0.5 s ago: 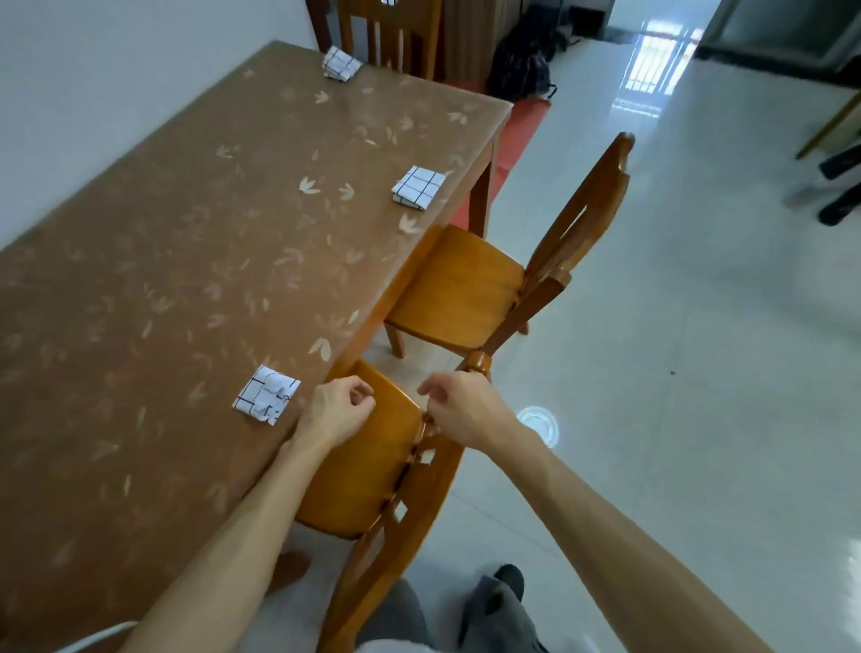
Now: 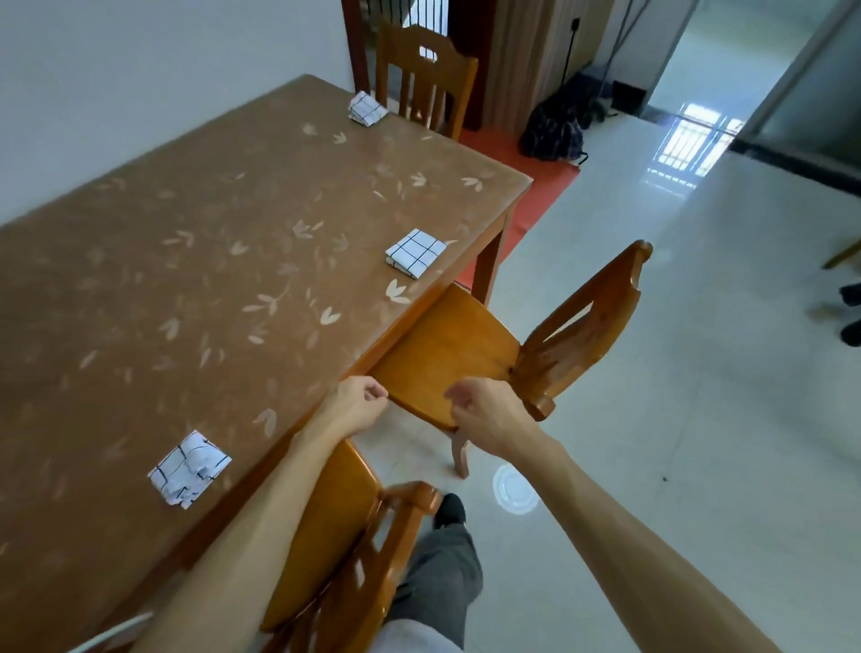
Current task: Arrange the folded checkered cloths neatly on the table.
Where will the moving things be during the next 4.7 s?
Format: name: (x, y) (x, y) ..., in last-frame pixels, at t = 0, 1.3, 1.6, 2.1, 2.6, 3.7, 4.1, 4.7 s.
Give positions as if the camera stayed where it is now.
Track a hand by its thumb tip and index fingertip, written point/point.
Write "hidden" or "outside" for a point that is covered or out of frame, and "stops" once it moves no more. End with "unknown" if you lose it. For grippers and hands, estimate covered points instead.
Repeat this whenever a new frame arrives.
left hand: (383, 398)/(386, 396) (420, 281)/(411, 278) (426, 281)/(414, 271) (480, 257)/(476, 261) (560, 199)/(555, 206) (462, 93)/(466, 95) (432, 79)/(432, 82) (378, 94)/(366, 103)
right hand: (458, 399)/(441, 394) (446, 255)/(437, 258) (455, 251)/(435, 243) (533, 230)/(519, 230) (610, 182)/(594, 181) (501, 57)/(487, 61) (445, 53)/(431, 60) (384, 80)/(379, 92)

